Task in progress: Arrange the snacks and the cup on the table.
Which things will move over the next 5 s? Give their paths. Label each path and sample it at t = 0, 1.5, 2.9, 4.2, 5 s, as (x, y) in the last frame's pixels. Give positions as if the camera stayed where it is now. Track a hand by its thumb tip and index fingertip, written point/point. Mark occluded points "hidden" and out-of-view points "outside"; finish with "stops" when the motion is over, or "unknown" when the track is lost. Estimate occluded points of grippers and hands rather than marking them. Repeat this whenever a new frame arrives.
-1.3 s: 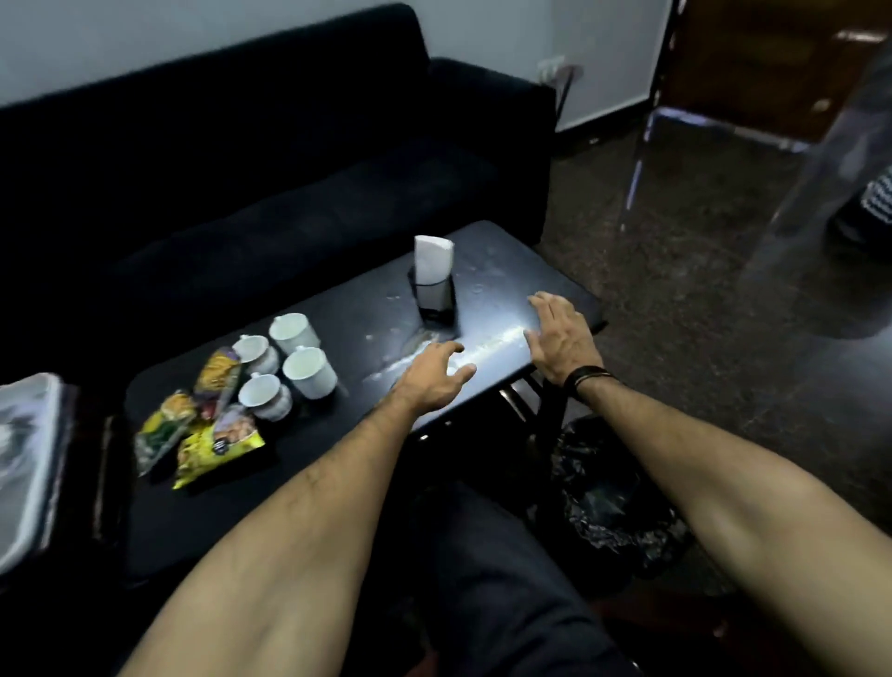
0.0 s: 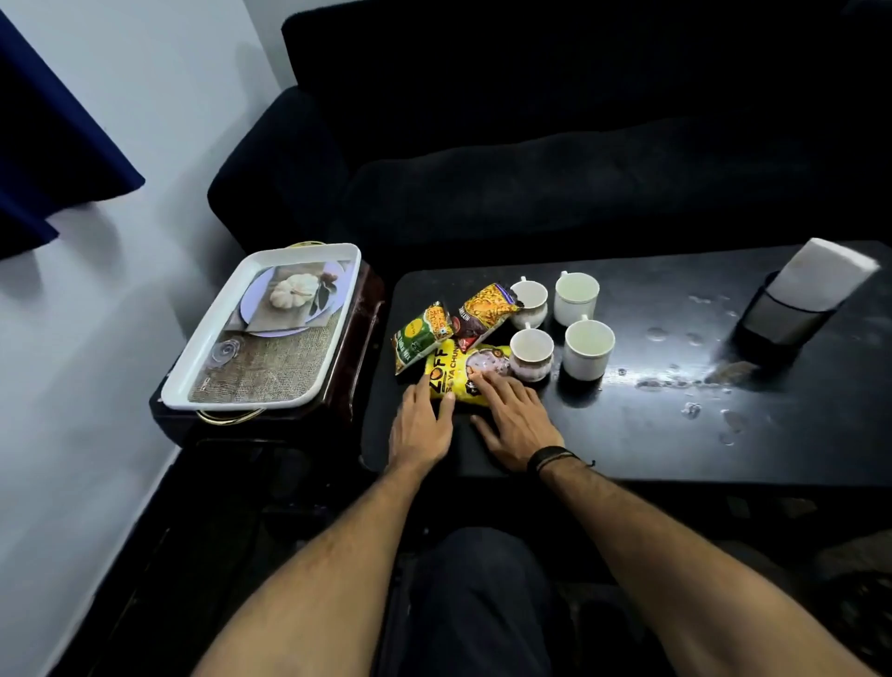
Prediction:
yellow soya chunks packet: (467, 373) (445, 392) stops
green snack packet: (422, 336) (422, 336) (422, 336) (414, 314) (414, 313)
orange and maroon snack packet: (484, 314) (484, 314) (456, 304) (471, 306) (471, 306)
left hand: (450, 392)/(423, 372) (429, 394)/(405, 360) (411, 385)/(401, 368) stops
right hand: (476, 419)/(476, 376) (463, 413)/(457, 373) (447, 322)/(453, 300) (440, 339)/(412, 304) (413, 355)/(422, 322)

